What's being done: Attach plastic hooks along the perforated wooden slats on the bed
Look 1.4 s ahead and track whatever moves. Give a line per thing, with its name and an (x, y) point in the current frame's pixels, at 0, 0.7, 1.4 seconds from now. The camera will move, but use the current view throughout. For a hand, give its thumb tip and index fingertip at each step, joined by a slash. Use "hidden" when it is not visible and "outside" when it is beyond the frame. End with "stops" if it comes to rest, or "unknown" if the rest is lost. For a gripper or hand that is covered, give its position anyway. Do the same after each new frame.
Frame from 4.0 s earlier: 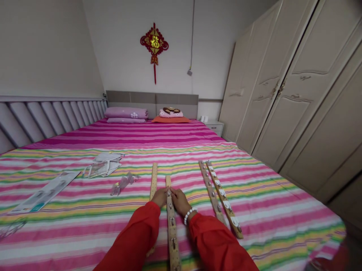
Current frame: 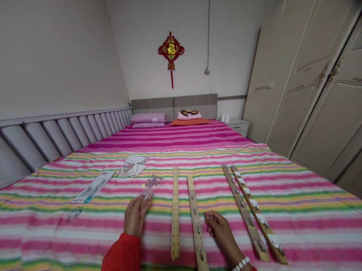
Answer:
clear plastic adhesive hook: (147, 196) (194, 210) (193, 200)
left hand: (142, 198)/(141, 197) (187, 220)/(193, 218) (194, 203)/(190, 203)
right hand: (205, 215)/(205, 216) (198, 202)/(198, 211) (195, 195)/(196, 194)

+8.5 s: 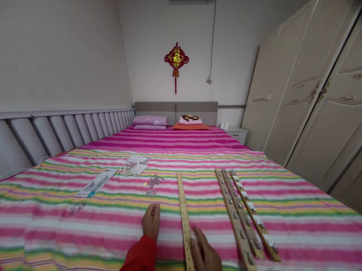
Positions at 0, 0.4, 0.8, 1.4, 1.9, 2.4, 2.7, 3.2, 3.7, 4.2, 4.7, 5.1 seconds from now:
clear plastic adhesive hook: (150, 193) (151, 193) (147, 198) (180, 236) (189, 253) (197, 252) (192, 249) (187, 249) (183, 251) (184, 252) stops
left hand: (159, 205)/(158, 209) (149, 189)/(149, 187) (150, 194)/(147, 198) (179, 237)/(172, 237) (189, 261)/(182, 266) (184, 254)/(183, 255) (184, 249)/(189, 253) (178, 245)/(185, 249) (178, 246)/(184, 252) (184, 247)/(185, 257) (183, 246)/(187, 254) (184, 246)/(188, 256)
right hand: (193, 240)/(193, 228) (198, 238)/(193, 234) (198, 239)/(194, 235) (203, 246)/(198, 251) (200, 256)/(199, 265) (201, 243)/(203, 249) (194, 242)/(198, 246) (189, 239)/(189, 237) (184, 241)/(184, 240) (185, 241)/(184, 240) (185, 239)/(186, 237) (185, 239)/(186, 238)

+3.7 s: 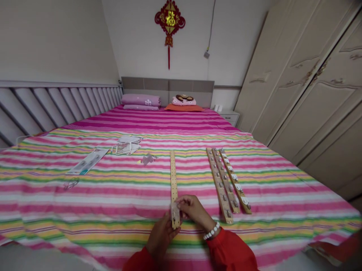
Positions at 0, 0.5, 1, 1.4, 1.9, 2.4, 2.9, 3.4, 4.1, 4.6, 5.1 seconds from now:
clear plastic adhesive hook: hidden hidden hidden hidden hidden hidden hidden (146, 160) (146, 160) (144, 160) (156, 170)
left hand: (171, 209)/(176, 213) (175, 210)/(176, 217) (174, 209)/(179, 215) (175, 209)/(179, 215) (175, 209)/(177, 218) (176, 207)/(176, 220) (182, 201)/(175, 214) (181, 201)/(175, 214) (175, 192)/(171, 204) (146, 159)/(144, 158) (154, 175)/(154, 175)
right hand: (176, 205)/(176, 204) (177, 205)/(176, 204) (177, 204)/(178, 203) (177, 203)/(177, 203) (177, 203)/(178, 199) (176, 215)/(177, 219) (179, 218)/(181, 220) (175, 216)/(180, 221) (182, 218)/(182, 222) unknown

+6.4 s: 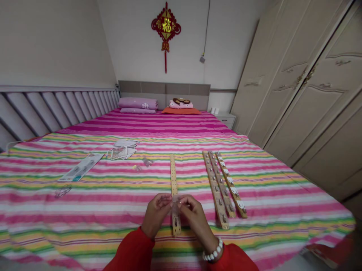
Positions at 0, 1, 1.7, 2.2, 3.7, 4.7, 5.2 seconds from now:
left hand: (174, 203)/(170, 196) (176, 200)/(175, 198) (176, 195)/(172, 194) (174, 197)/(171, 197) (180, 195)/(171, 198) (178, 194)/(170, 200) (175, 210)/(168, 206)
right hand: (178, 203)/(181, 206) (180, 198)/(180, 199) (178, 198)/(180, 200) (178, 199)/(180, 201) (178, 205)/(183, 205) stops

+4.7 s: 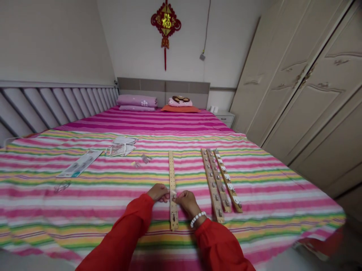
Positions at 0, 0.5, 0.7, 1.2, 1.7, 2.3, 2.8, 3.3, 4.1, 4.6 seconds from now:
left hand: (175, 190)/(168, 195) (173, 205)/(166, 201) (173, 206)/(166, 202) (172, 206)/(166, 201) (173, 205)/(166, 202) (172, 206)/(166, 201) (173, 207)/(167, 202) (173, 205)/(166, 202) (136, 165)/(132, 165) (145, 169)/(143, 169)
right hand: (173, 199)/(181, 198) (174, 200)/(181, 198) (175, 202)/(180, 199) (174, 216)/(178, 206) (170, 215)/(178, 208) (172, 217)/(178, 207) (174, 217)/(178, 207) (176, 217)/(179, 225) unknown

